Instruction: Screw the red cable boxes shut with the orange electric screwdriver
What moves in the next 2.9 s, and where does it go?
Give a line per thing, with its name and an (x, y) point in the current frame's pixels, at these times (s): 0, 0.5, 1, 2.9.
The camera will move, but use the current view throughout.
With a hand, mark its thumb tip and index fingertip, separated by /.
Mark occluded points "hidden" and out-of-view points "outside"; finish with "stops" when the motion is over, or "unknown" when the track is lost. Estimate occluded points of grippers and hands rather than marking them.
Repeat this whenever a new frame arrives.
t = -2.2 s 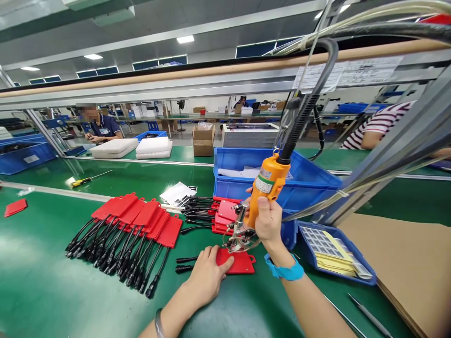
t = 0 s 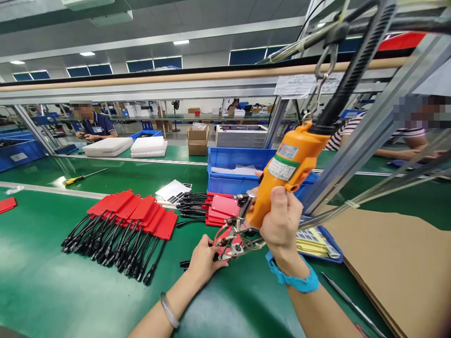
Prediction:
orange electric screwdriver: (282, 174) (263, 197) (271, 203) (256, 161)
red cable box: (225, 244) (221, 247) (223, 243) (213, 238)
left hand: (228, 266)/(222, 255) (229, 267)/(219, 248) (229, 266)/(223, 249) (201, 250)/(205, 248)
right hand: (275, 186)/(259, 174) (253, 209)/(241, 201) (263, 211)/(248, 206) unknown

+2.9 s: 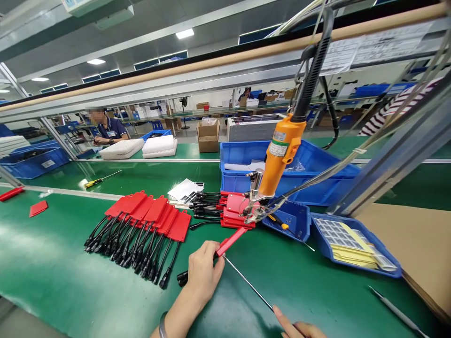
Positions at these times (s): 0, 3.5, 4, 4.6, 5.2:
orange electric screwdriver: (279, 156) (279, 156) (278, 160) (298, 163) (343, 177)
red cable box: (230, 242) (221, 231) (213, 213) (234, 250) (237, 190)
long red-handled manual screwdriver: hidden (314, 306) (317, 291) stops
left hand: (217, 255)/(222, 253) (211, 241)/(210, 240) (199, 211)/(199, 212) (218, 249)/(225, 243) (222, 184)/(224, 180)

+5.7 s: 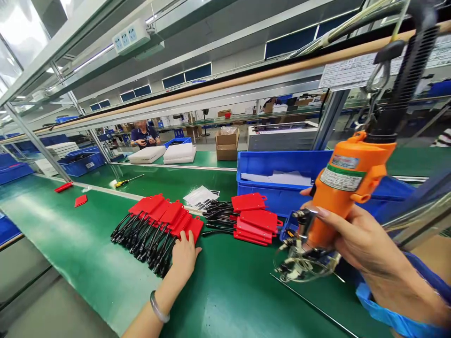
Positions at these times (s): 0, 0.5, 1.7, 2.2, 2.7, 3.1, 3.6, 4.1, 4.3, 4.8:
orange electric screwdriver: (340, 188) (335, 186) (313, 213) (367, 159) (329, 175) (297, 188) (282, 190) (296, 163) (273, 183) (256, 189)
red cable box: (194, 230) (235, 263) (243, 255) (244, 257) (245, 260) (245, 258) (245, 257) (247, 258) (246, 258) (242, 256)
left hand: (196, 247)/(191, 232) (226, 274)/(230, 256) (244, 278)/(248, 264) (244, 276)/(250, 262) (242, 279)/(251, 265) (241, 277)/(251, 266) (241, 278)/(250, 265) (250, 280)/(258, 264) (249, 278)/(258, 263) (249, 274)/(258, 263)
right hand: (312, 206)/(308, 196) (331, 194)/(302, 185) (293, 220)/(281, 216) (346, 181)/(302, 172) (316, 188)/(287, 179) (286, 199)/(269, 193) (270, 199)/(260, 201) (279, 182)/(259, 175) (261, 193)/(247, 188) (243, 201)/(237, 203)

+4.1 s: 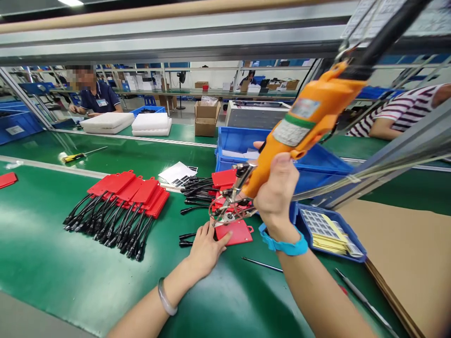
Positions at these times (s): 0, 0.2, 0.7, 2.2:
orange electric screwdriver: (292, 133) (259, 157) (240, 163) (330, 178)
right hand: (286, 152)/(256, 145) (256, 167)/(237, 161) (232, 176)/(223, 178) (318, 191)/(284, 177)

